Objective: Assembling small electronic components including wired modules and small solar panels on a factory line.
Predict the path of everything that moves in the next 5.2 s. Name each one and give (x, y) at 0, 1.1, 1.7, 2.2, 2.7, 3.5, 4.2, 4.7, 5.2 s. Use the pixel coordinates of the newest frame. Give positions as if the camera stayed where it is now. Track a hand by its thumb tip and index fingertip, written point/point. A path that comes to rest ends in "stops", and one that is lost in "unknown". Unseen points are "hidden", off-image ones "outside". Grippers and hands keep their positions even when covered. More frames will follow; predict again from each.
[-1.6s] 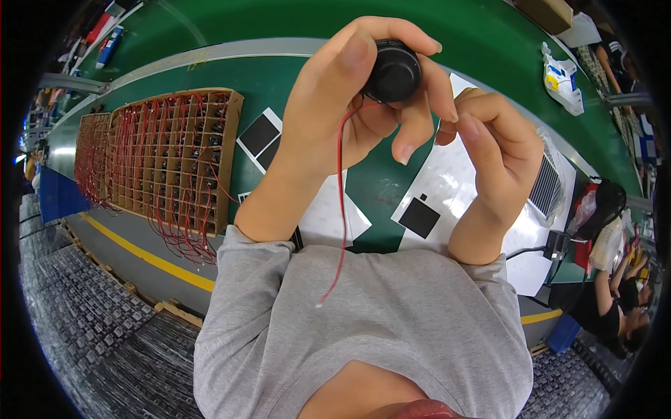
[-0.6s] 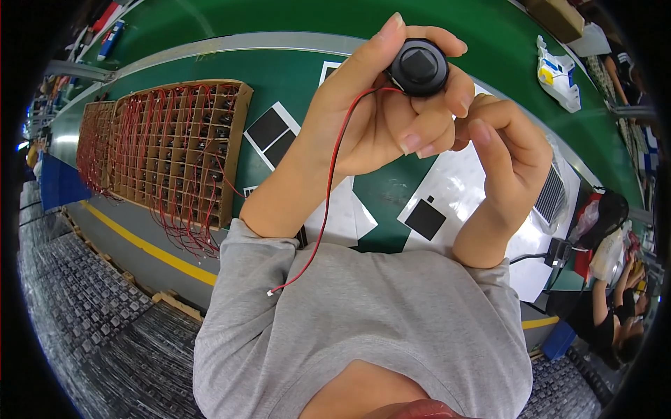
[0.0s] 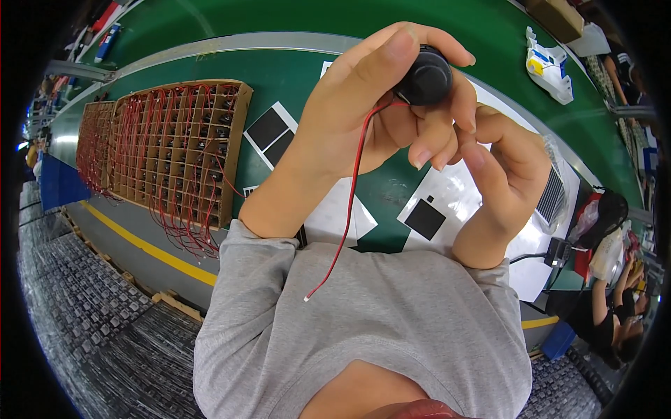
round black speaker with red wire: (425, 76) (432, 86) (432, 86) (433, 88) (438, 89) (435, 95) (432, 96) (431, 101) (426, 118)
left hand: (369, 19)/(472, 47) (406, 28)/(476, 61) (406, 26)/(477, 61) (400, 23)/(482, 67) (397, 28)/(485, 67) (415, 46)/(468, 84) (414, 44)/(472, 77) (416, 53)/(468, 80) (467, 165)/(473, 100)
right hand: (460, 145)/(464, 146) (452, 155)/(459, 152) (452, 152)/(457, 152) (454, 152)/(457, 155) (472, 163)/(470, 170) (568, 110)/(550, 162) (566, 107)/(556, 158) (568, 111)/(553, 155) (515, 161)/(530, 138)

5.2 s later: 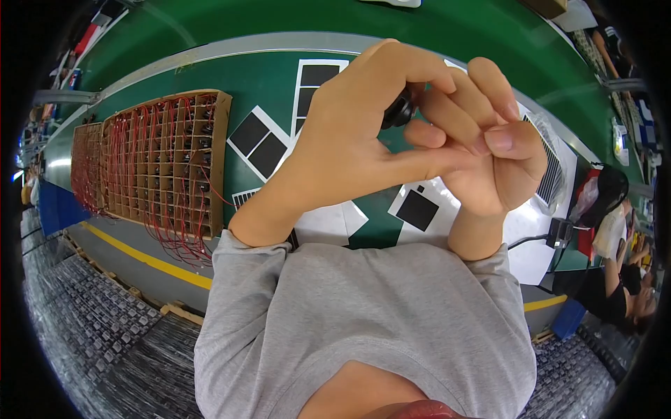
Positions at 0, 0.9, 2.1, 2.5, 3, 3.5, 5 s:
round black speaker with red wire: (397, 108) (392, 122) (400, 146) (394, 154) (396, 157) (398, 163) (401, 154)
left hand: (449, 153)/(446, 83) (442, 140)/(441, 97) (430, 150)/(446, 154) (430, 151)/(447, 163) (429, 152)/(440, 162) (423, 155)/(435, 167) (432, 153)/(442, 157)
right hand: (499, 146)/(515, 119) (483, 117)/(501, 109) (478, 127)/(497, 121) (485, 137)/(502, 126) (485, 141)/(505, 126) (486, 144)/(506, 129) (484, 136)/(505, 127)

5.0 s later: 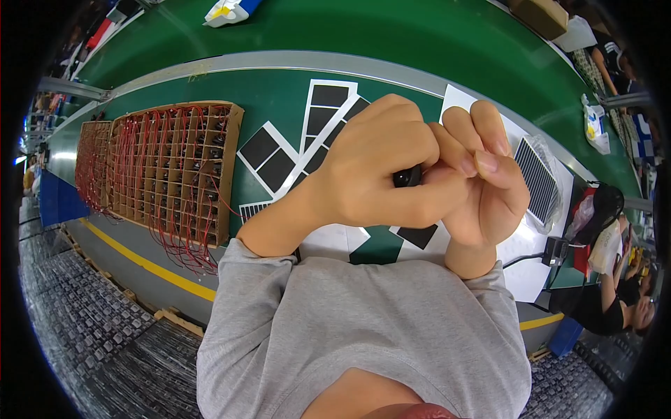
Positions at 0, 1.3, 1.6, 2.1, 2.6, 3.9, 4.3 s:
round black speaker with red wire: (407, 176) hidden (433, 139) (161, 220) (112, 244) (370, 113) (432, 91)
left hand: (435, 176)/(444, 179) (461, 186)/(461, 186) (434, 173)/(434, 122) (73, 179)/(61, 127) (106, 247)/(104, 229) (299, 219)/(294, 183) (260, 201)/(257, 180)
right hand: (482, 161)/(501, 152) (439, 121)/(442, 118) (301, 184)/(298, 182) (303, 183)/(298, 180) (305, 179)/(299, 178) (359, 116)/(361, 107) (421, 95)/(426, 88)

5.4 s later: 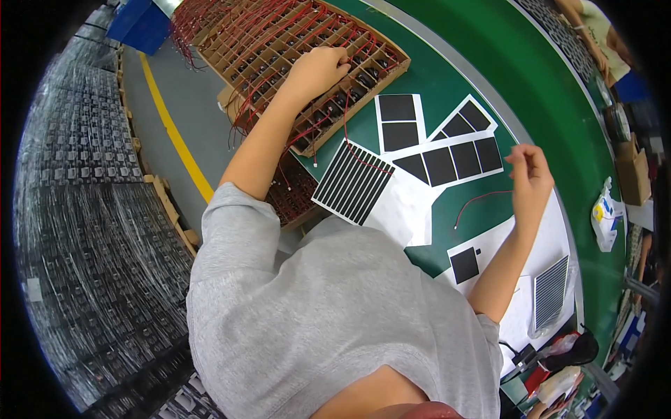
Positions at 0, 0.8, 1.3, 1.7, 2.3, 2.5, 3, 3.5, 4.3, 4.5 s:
round black speaker with red wire: (344, 63) outside outside (505, 15) (525, 73) (509, 52) (489, 25) (517, 50) (537, 113) (538, 105)
thin black adhesive foam strip: hidden hidden hidden hidden hidden hidden (414, 199) (478, 206) (572, 220) (566, 229)
left hand: (345, 65)/(339, 60) outside outside (517, 23)/(519, 13) (541, 87)/(539, 67) (528, 71)/(517, 37) (505, 44)/outside (520, 67)/(519, 28) (544, 135)/(544, 104) (540, 135)/(544, 102)
right hand: (517, 150)/(514, 150) (388, 186)/(396, 169) (373, 181)/(381, 166) (370, 175)/(378, 158) (379, 185)/(382, 180) (382, 185)/(388, 185) (437, 172)/(447, 183) (565, 191)/(579, 199) (577, 197)/(603, 182) (581, 200)/(594, 191)

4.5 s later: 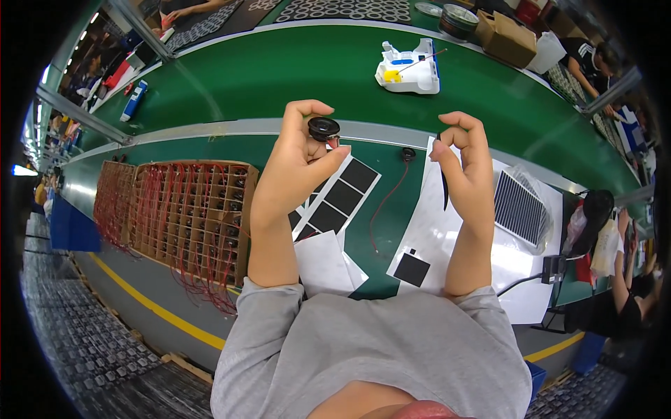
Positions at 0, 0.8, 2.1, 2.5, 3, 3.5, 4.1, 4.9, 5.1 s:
round black speaker with red wire: (323, 129) (347, 147) (387, 165) (388, 171) (368, 156) (376, 160) (379, 160) (397, 147) (403, 153)
thin black adhesive foam strip: (443, 181) (429, 145) (419, 207) (422, 206) (395, 173) (392, 173) (386, 165) (409, 155) (412, 157)
left hand: (345, 148)/(328, 119) (358, 156)/(345, 125) (391, 185)/(385, 155) (387, 192)/(388, 163) (381, 168)/(366, 137) (377, 165)/(363, 138) (376, 155)/(381, 148) (399, 153)/(391, 142) (397, 151)/(387, 146)
right hand: (436, 145)/(442, 123) (428, 150)/(427, 139) (406, 172)/(408, 168) (406, 172)/(413, 157) (397, 191)/(404, 187) (398, 186)/(406, 189) (398, 179)/(403, 181) (415, 159)/(416, 166) (418, 161)/(417, 168)

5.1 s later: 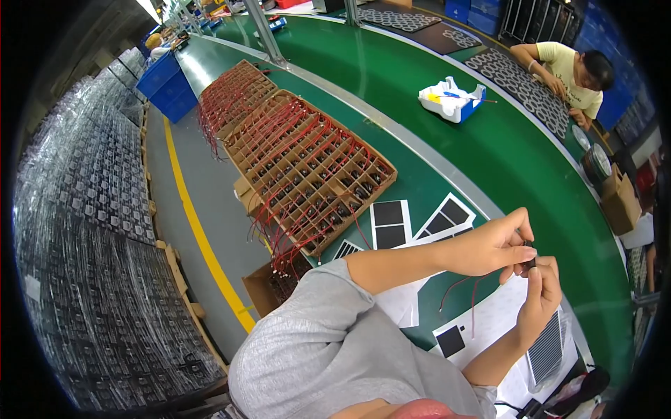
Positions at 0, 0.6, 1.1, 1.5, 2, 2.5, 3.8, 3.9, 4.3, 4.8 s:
left hand: (529, 254)/(522, 245) (531, 260)/(524, 243) (531, 254)/(523, 243) (531, 264)/(521, 242) (534, 263)/(522, 247) (532, 270)/(524, 249) (531, 267)/(531, 257) (530, 267)/(530, 253) (529, 276)/(526, 263) (532, 267)/(529, 250)

